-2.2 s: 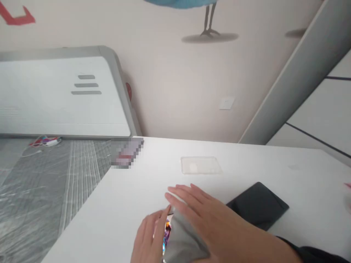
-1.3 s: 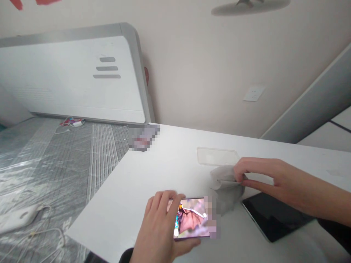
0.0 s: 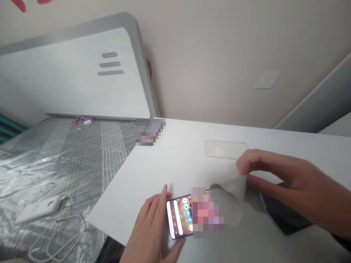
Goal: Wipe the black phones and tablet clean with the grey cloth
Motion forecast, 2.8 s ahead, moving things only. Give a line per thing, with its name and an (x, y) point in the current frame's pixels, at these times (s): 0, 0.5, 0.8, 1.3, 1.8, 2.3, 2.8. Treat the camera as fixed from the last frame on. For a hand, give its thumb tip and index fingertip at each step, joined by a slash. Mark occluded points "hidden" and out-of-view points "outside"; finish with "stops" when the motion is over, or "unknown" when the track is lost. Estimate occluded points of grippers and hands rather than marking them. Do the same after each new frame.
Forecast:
grey cloth: (233, 201) (201, 192) (204, 187) (196, 206) (217, 181) (204, 208) (204, 184)
left hand: (171, 232)/(168, 188) (186, 230)/(167, 191) (190, 232)/(167, 191) (193, 234)/(174, 195) (191, 231)/(172, 194) (190, 235)/(172, 192) (193, 235)/(169, 190)
right hand: (241, 176)/(242, 181) (195, 241)/(189, 200) (192, 241)/(189, 197) (207, 194)/(198, 183) (228, 202)/(223, 211) (219, 217)/(187, 213) (199, 223)/(189, 204)

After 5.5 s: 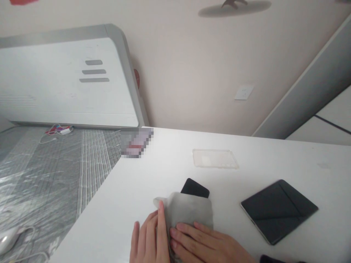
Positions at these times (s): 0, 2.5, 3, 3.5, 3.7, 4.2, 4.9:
grey cloth: (188, 216) (195, 211) (189, 208) (329, 213) outside stops
black smartphone: hidden hidden hidden (182, 212) (183, 208) (198, 164) (209, 182)
clear phone case: (215, 159) (215, 159) (215, 159) (215, 159) (215, 159) (226, 165) (220, 188)
right hand: (188, 262)/(174, 239) (196, 253)/(183, 225) (194, 243)/(186, 223) outside/(340, 205) (322, 219)/(300, 200) (224, 172)/(219, 154) (230, 199)/(217, 165)

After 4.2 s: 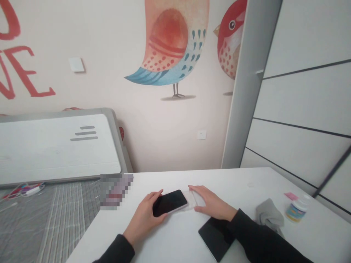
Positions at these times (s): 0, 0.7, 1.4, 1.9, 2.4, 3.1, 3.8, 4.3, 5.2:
grey cloth: (270, 216) (270, 216) (270, 216) (270, 216) (270, 216) (270, 216) (264, 219) (176, 219) (223, 214)
black smartphone: (169, 203) (175, 220) (171, 222) (172, 216) (168, 211) (170, 208) (171, 214) (171, 215) (165, 220)
clear phone case: (189, 199) (185, 222) (181, 225) (177, 218) (173, 212) (174, 210) hidden hidden hidden
left hand: (162, 214)/(164, 191) (173, 237)/(178, 213) (170, 238)/(175, 215) (169, 232)/(168, 206) (169, 227)/(167, 198) unknown
right hand: (191, 207)/(187, 190) (196, 231)/(185, 201) (191, 234)/(184, 207) (190, 230)/(184, 199) (188, 216)/(183, 200) (187, 207)/(186, 196) (260, 217)/(260, 216) (171, 235)/(165, 220) (221, 202)/(211, 201)

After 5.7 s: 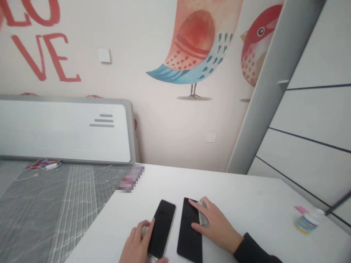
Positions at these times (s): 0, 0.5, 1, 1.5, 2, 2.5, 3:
grey cloth: (203, 216) (188, 213) (208, 240) outside outside outside (228, 224)
black tablet: (191, 229) (178, 224) (194, 228) stops
left hand: (157, 256)/(156, 221) (160, 257)/(153, 219) (202, 262)/(201, 221) outside/(234, 243) (222, 240)/(228, 249) (224, 236)/(229, 238) (199, 201)/(206, 203)
right hand: (192, 223)/(189, 200) (178, 221)/(175, 202) (209, 219)/(209, 225) (240, 235)/outside (225, 255)/(220, 234) (226, 252)/(217, 231) (241, 202)/(230, 201)

